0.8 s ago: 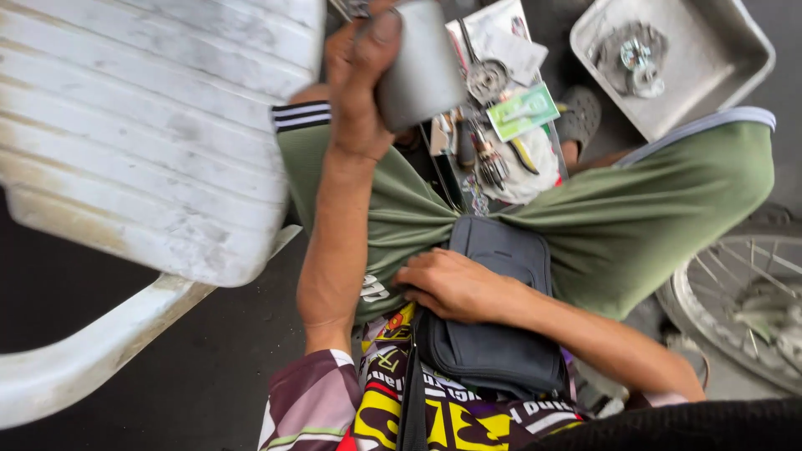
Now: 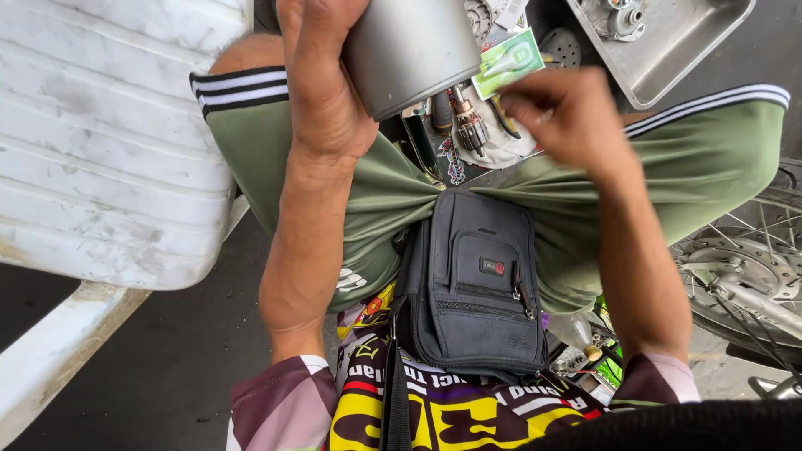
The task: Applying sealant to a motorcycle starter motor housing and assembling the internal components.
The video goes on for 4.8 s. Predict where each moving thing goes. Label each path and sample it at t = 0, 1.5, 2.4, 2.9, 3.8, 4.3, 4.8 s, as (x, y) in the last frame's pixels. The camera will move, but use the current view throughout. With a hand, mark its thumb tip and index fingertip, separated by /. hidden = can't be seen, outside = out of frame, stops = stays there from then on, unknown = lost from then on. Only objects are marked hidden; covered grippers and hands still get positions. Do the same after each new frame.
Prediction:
gray cylindrical motor housing: (409, 53) outside outside outside outside stops
right hand: (503, 103)/(497, 94) outside unknown

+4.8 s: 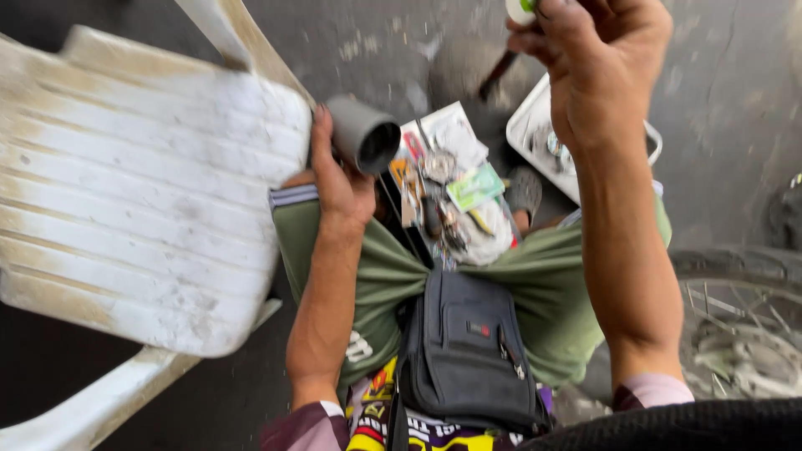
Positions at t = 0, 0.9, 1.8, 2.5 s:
gray cylindrical motor housing: (363, 134) (364, 131) (372, 131) (384, 140)
white glue bottle with green label: (523, 9) (439, 132) (431, 120) hidden
left hand: (320, 117)/(342, 102) (322, 108)/(351, 100) (329, 114)/(341, 103) (352, 119)/(382, 117)
right hand: outside (453, 126)/(443, 122) (399, 325)/(406, 306) (408, 293)/(400, 287)

